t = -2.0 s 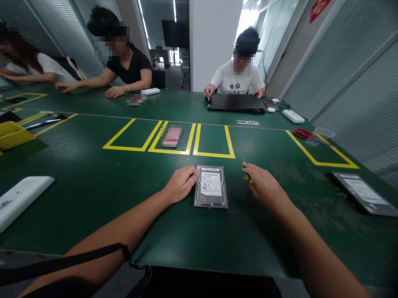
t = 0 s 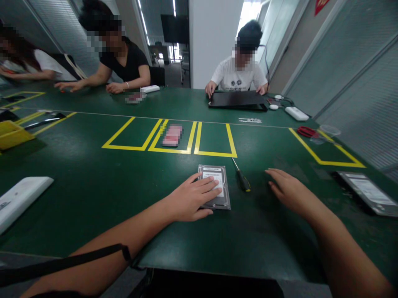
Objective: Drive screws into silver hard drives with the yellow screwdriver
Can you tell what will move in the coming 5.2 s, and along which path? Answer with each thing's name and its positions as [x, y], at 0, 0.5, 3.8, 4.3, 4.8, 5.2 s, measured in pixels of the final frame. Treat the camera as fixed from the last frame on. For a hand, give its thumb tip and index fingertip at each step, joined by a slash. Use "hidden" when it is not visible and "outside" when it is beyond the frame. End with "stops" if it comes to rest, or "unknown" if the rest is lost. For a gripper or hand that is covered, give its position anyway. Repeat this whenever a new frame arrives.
right hand: [271, 181]/[265, 171] [323, 185]/[313, 176] [349, 199]/[348, 199] unknown

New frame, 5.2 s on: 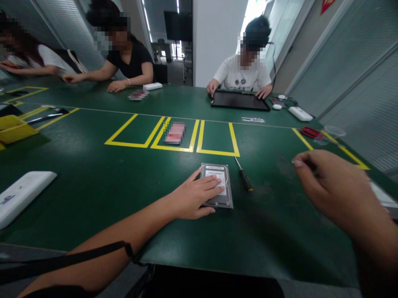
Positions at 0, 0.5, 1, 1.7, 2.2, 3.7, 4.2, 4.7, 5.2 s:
small silver screw: [292, 161] [234, 179] [231, 178] [230, 180] [229, 182] [232, 184] [232, 181] hidden hidden
left hand: [213, 211]/[226, 189] [213, 211]/[226, 188] [213, 210]/[226, 190] [219, 204]/[223, 187] [228, 184]/[230, 182] [231, 185]/[233, 183] [230, 182]/[228, 182] [227, 177]/[224, 179] [232, 184]/[232, 183]
right hand: [297, 164]/[298, 168] [239, 180]/[237, 184] [236, 178]/[233, 183] [234, 181]/[232, 186] [233, 183]/[231, 189] [234, 182]/[232, 190] [235, 181]/[232, 184] [243, 182]/[247, 176] [243, 182]/[246, 175]

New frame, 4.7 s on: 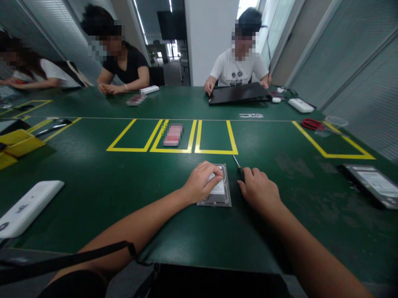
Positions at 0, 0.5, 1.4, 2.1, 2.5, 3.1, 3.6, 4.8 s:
yellow and black screwdriver: [240, 171] [240, 171] [240, 171] [252, 166] [264, 158] [261, 158] [252, 168] [241, 170]
left hand: [222, 177]/[220, 179] [229, 183]/[229, 182] [229, 180]/[226, 183] [225, 197]/[220, 187] [228, 212]/[223, 193] [227, 208]/[226, 190] stops
right hand: [241, 180]/[245, 174] [241, 180]/[244, 173] [241, 180]/[243, 171] [253, 168]/[257, 164] [274, 154]/[276, 150] [277, 135]/[270, 134] [263, 150]/[257, 146] [248, 156]/[246, 152]

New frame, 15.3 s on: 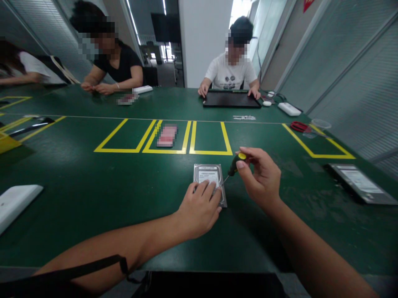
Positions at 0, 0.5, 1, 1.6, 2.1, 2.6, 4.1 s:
yellow and black screwdriver: [233, 170] [229, 168] [244, 160] [245, 170] [242, 171] [240, 172] [239, 173]
right hand: [240, 164]/[240, 151] [228, 168]/[230, 160] [244, 158]/[246, 150] [251, 176]/[241, 170] [250, 181]/[238, 176] [249, 184]/[235, 176] [320, 180]/[321, 169]

